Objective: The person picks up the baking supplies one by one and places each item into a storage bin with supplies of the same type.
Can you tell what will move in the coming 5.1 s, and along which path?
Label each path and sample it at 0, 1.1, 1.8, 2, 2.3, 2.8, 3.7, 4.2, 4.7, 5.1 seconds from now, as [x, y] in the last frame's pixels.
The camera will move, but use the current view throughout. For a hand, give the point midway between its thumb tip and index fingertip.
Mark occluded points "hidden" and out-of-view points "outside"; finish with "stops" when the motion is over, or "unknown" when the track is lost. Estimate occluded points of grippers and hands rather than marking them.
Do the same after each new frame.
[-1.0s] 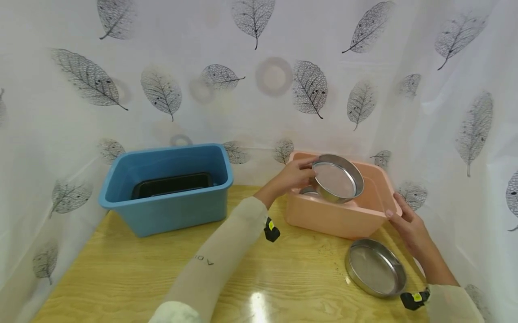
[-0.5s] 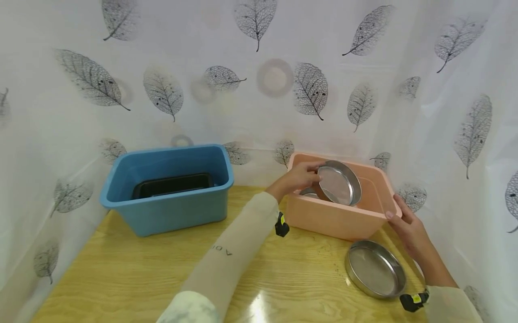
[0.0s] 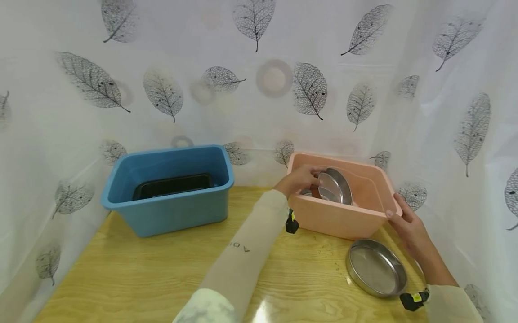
round steel cake pan: [332, 188] [321, 191] stops
left hand: [325, 176] [334, 180] [344, 200] [342, 209] [341, 224] [348, 239] [355, 247] [361, 255] [358, 254] [355, 254]

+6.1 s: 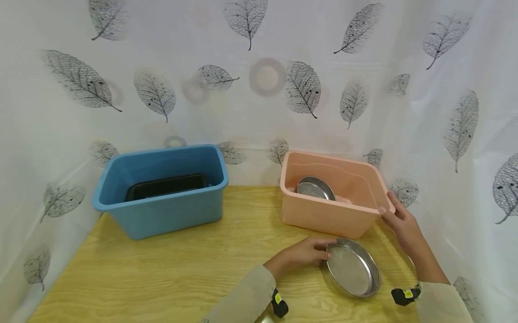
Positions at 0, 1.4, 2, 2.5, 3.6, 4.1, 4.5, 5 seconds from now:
round steel cake pan: [352, 267] [359, 259] [362, 232] [353, 203] [341, 176] [334, 178] [329, 183] [321, 186]
left hand: [336, 250] [335, 239] [334, 215] [327, 191] [323, 165] [322, 166] [321, 171] [317, 175]

